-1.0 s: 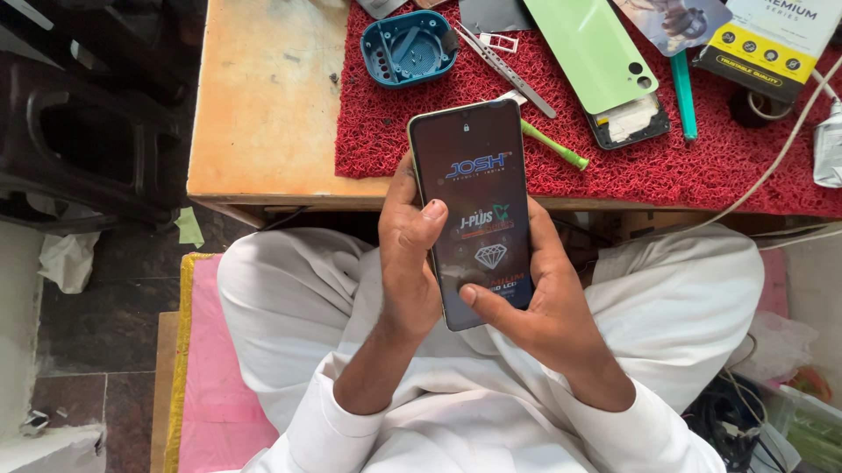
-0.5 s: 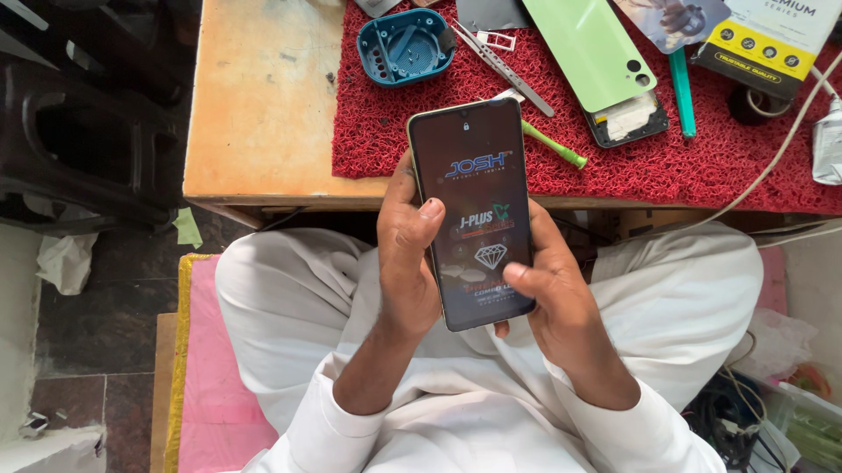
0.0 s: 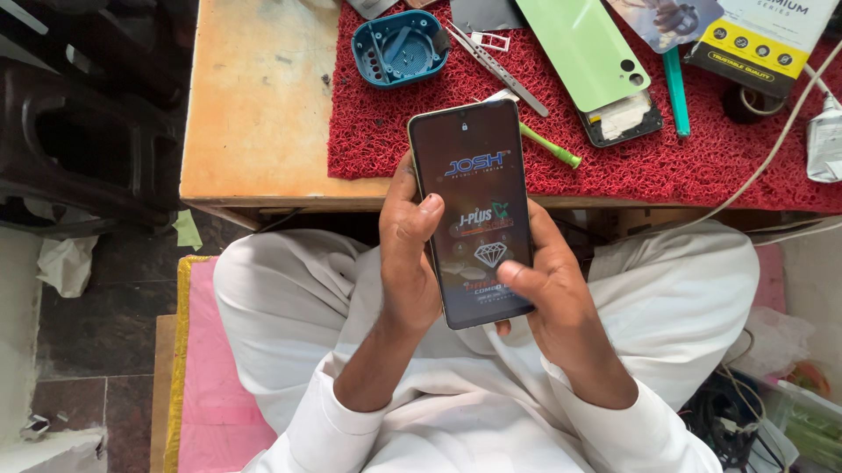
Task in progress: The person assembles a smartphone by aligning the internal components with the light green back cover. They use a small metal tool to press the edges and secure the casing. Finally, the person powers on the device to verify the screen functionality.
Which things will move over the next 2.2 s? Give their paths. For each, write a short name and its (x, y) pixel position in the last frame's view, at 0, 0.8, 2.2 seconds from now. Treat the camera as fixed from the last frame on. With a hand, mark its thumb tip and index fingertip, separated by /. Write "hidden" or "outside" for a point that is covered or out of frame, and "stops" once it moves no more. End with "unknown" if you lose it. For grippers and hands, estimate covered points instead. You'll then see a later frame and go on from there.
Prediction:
left hand: (431, 206)/(448, 142) (431, 205)/(445, 139) (455, 231)/(451, 149)
right hand: (504, 274)/(497, 199) (492, 283)/(502, 196) (487, 274)/(503, 195)

